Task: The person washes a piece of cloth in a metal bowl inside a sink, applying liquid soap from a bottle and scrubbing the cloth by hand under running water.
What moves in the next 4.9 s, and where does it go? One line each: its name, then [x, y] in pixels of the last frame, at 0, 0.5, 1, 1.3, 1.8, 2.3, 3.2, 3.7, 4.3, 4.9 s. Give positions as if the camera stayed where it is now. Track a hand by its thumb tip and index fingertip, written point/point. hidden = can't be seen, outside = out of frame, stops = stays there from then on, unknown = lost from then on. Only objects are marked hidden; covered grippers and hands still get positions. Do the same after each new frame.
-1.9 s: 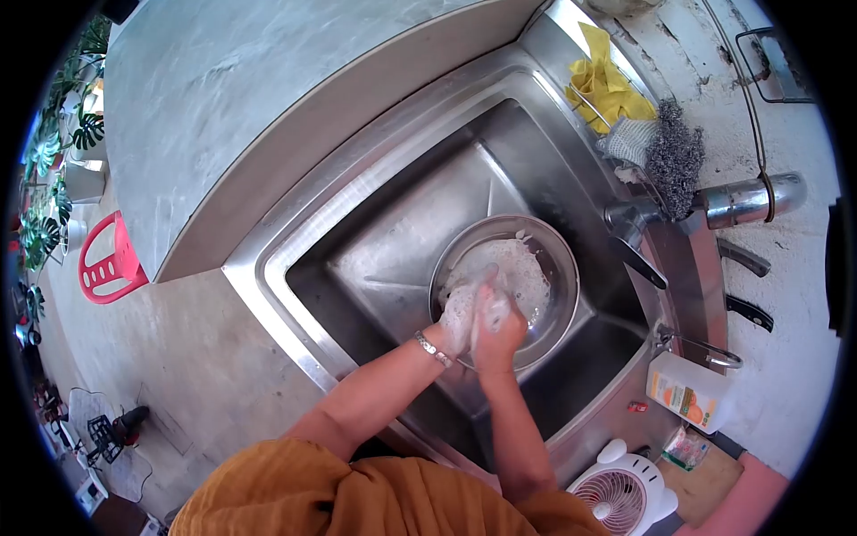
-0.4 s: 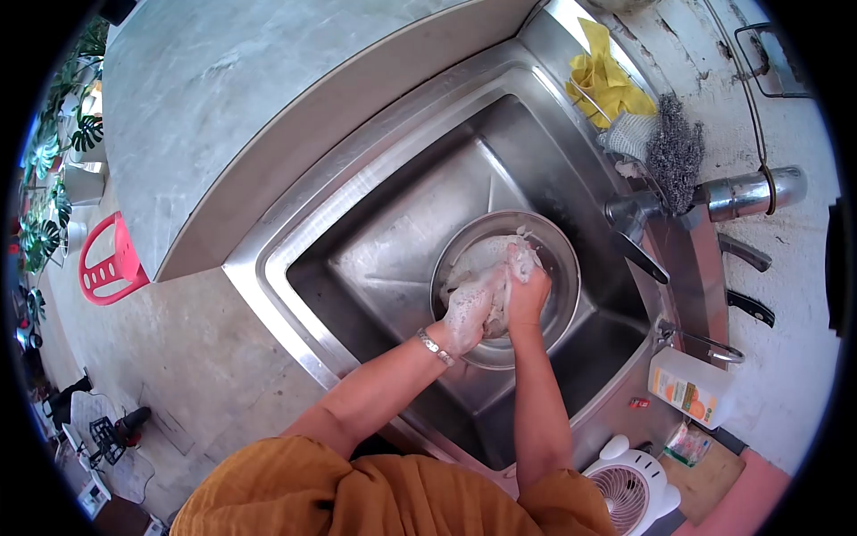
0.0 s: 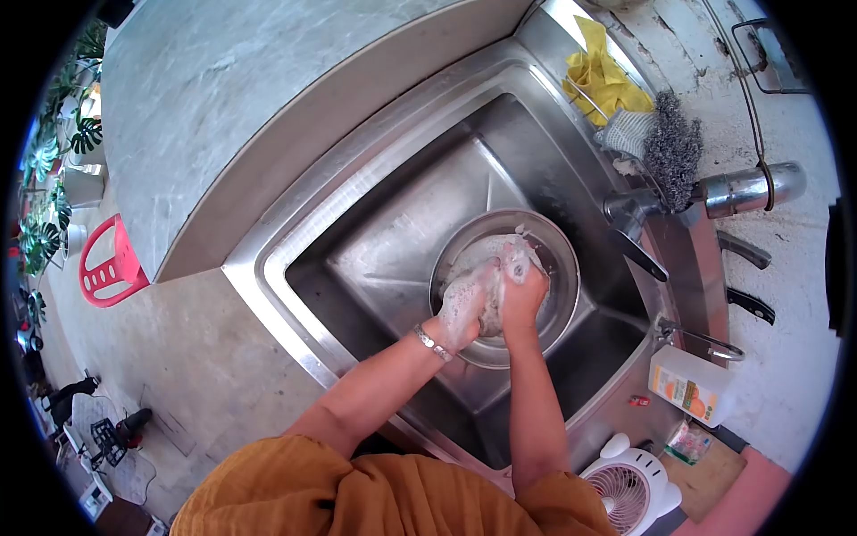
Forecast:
soapy beige cloth: [491, 279] [492, 278] [484, 285] [486, 276] [506, 296] [518, 292] [546, 272] [481, 278] stops
left hand: [498, 259]/[505, 273] [497, 266]/[508, 269] [492, 270]/[498, 277] [491, 278]/[501, 272] [489, 257]/[503, 268] [526, 288]/[522, 285] [547, 260]/[556, 255] [487, 236]/[498, 259] [502, 269]/[513, 266] [501, 283]/[520, 280]
right hand: [494, 259]/[501, 265] [495, 275]/[499, 270] [476, 298]/[481, 289] [495, 270]/[500, 266] [539, 253]/[526, 262] [543, 268]/[535, 266] [585, 288]/[574, 271] [447, 302]/[460, 296] [506, 253]/[509, 251] [471, 291]/[484, 297]

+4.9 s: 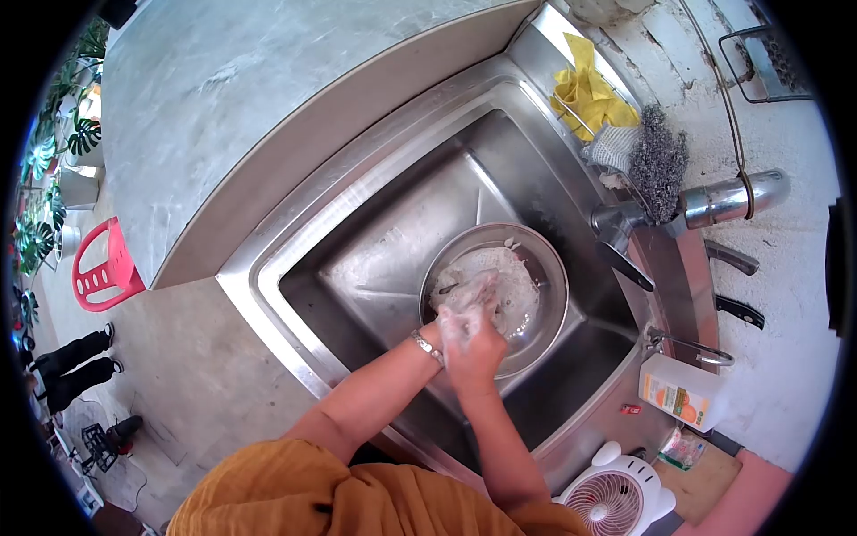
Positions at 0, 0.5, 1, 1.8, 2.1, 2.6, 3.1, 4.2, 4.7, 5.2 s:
soapy beige cloth: [474, 292] [469, 287] [458, 289] [460, 291] [464, 293] [468, 292] [469, 286] [511, 297] [471, 291] [471, 295]
left hand: [491, 296]/[510, 292] [492, 301]/[504, 292] [493, 288]/[504, 300] [497, 301]/[502, 296] [492, 281]/[505, 280] [492, 294]/[501, 293] [490, 282]/[503, 282] [493, 274]/[514, 281] [477, 272]/[488, 280] [479, 293]/[500, 297]
right hand: [461, 303]/[474, 309] [459, 306]/[476, 307] [481, 281]/[491, 281] [472, 294]/[476, 292] [457, 309]/[468, 311] [457, 312]/[472, 307] [490, 275]/[498, 270] [557, 266]/[533, 271] [452, 313]/[466, 315] [471, 297]/[480, 289]

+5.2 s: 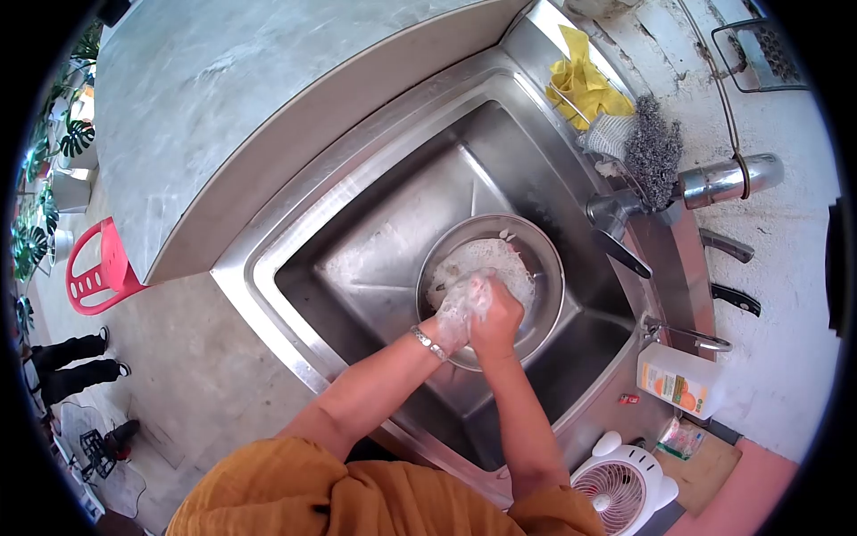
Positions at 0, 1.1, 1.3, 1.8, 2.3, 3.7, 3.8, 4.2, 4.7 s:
soapy beige cloth: [469, 285] [506, 293] [500, 289] [516, 292] [479, 277] [465, 278] [477, 283] [477, 282] [505, 294]
left hand: [477, 283]/[498, 286] [516, 276]/[511, 288] [510, 258]/[515, 269] [504, 257]/[516, 265] [497, 280]/[499, 267] [491, 280]/[505, 277] [495, 287]/[508, 285] [491, 279]/[499, 285] [498, 263]/[512, 271]
right hand: [469, 287]/[477, 279] [534, 281]/[523, 270] [501, 312]/[501, 297] [565, 283]/[555, 268] [491, 254]/[497, 258] [479, 286]/[482, 273] [504, 263]/[507, 254] [498, 266]/[501, 258] [548, 262]/[530, 260]

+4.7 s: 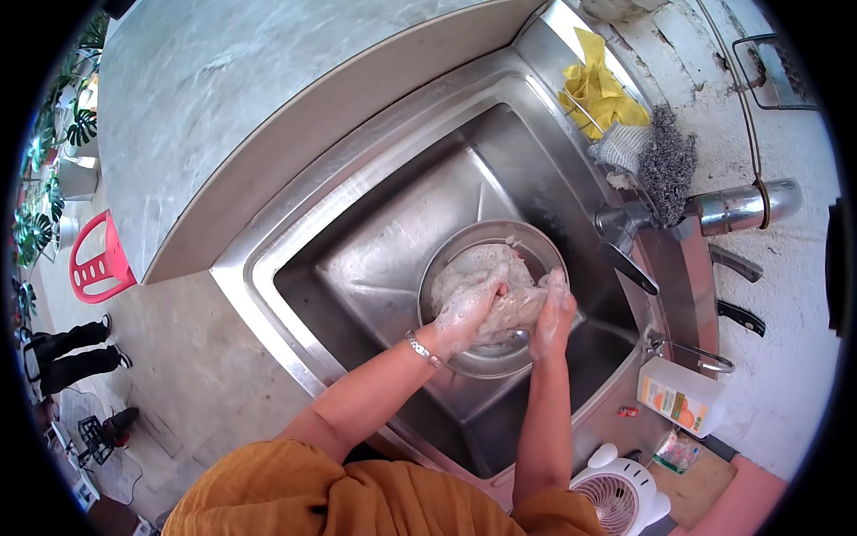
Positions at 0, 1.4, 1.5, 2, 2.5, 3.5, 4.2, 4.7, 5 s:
soapy beige cloth: [508, 304] [474, 291] [473, 291] [489, 285] [498, 291] [502, 284] [510, 284] [488, 280] [478, 286]
left hand: [502, 272]/[516, 281] [499, 264]/[508, 282] [502, 279]/[507, 294] [503, 287]/[511, 285] [514, 277]/[521, 281] [465, 254]/[458, 243] [498, 284]/[482, 299] [490, 278]/[509, 274] [482, 270]/[505, 267]
right hand: [553, 273]/[535, 270] [481, 302]/[487, 299] [456, 312]/[465, 310] [497, 283]/[503, 285] [522, 272]/[519, 277] [560, 293]/[561, 279] [553, 296]/[545, 280] [472, 296]/[492, 283] [455, 312]/[482, 300]

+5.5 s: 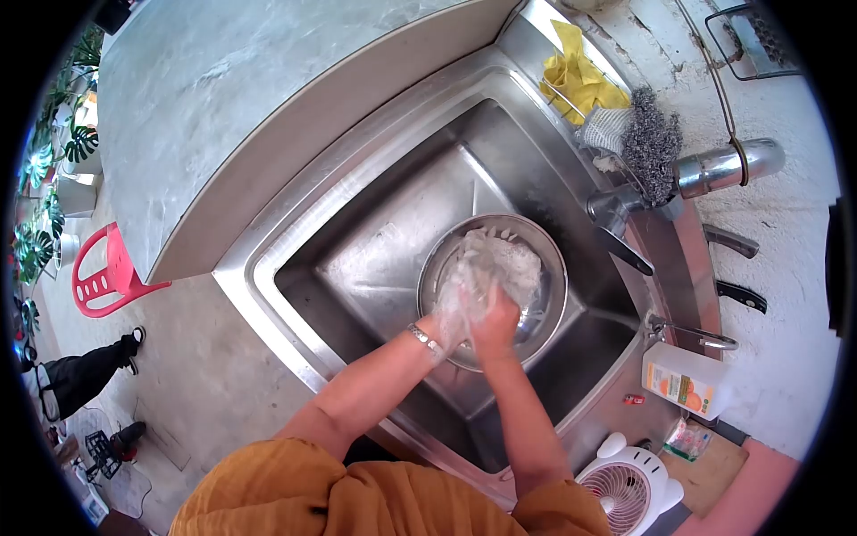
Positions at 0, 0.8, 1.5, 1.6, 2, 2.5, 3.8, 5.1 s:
soapy beige cloth: [478, 271] [471, 277] [476, 273] [473, 276] [476, 276] [477, 271] [480, 271] [510, 281]
left hand: [491, 283]/[498, 270] [476, 274]/[493, 268] [481, 278]/[495, 268] [480, 276]/[504, 268] [483, 280]/[500, 275] [489, 276]/[506, 269] [497, 276]/[508, 280] [496, 264]/[497, 279]
right hand: [463, 282]/[484, 280] [435, 308]/[463, 306] [451, 288]/[474, 290] [446, 299]/[468, 296] [460, 295]/[477, 284] [458, 287]/[479, 283] [493, 271]/[507, 265] [552, 293]/[539, 289]

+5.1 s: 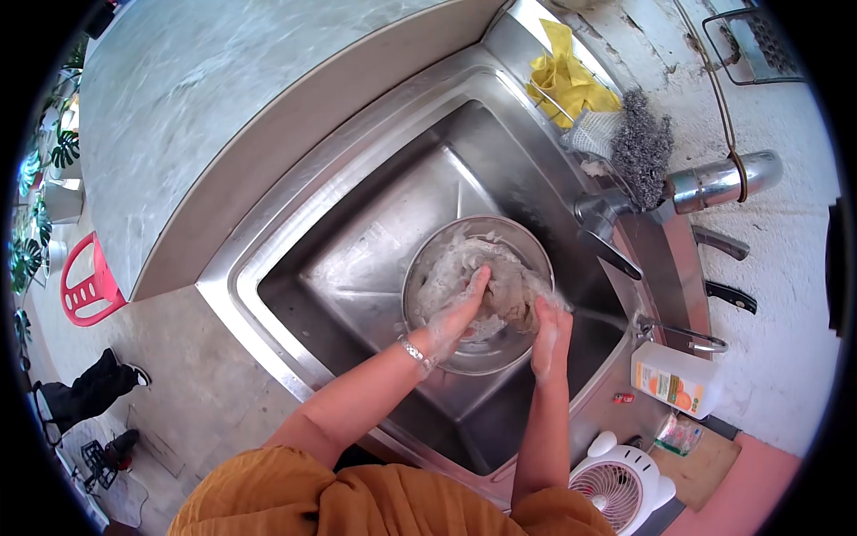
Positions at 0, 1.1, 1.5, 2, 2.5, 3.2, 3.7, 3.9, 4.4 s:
soapy beige cloth: [495, 285] [467, 268] [464, 273] [469, 274] [465, 275] [468, 274] [466, 276] [461, 292] [510, 304]
left hand: [482, 270]/[483, 282] [476, 280]/[486, 278] [477, 284]/[492, 280] [470, 281]/[483, 279] [474, 286]/[483, 285] [479, 283]/[492, 287] [481, 288]/[492, 282] [477, 285]/[490, 280] [482, 275]/[490, 280]
right hand: [539, 298]/[526, 294] [463, 279]/[476, 283] [457, 285]/[471, 287] [471, 267]/[480, 263] [476, 276]/[488, 271] [478, 269]/[488, 267] [475, 272]/[485, 274] [443, 312]/[453, 307] [584, 289]/[556, 276]

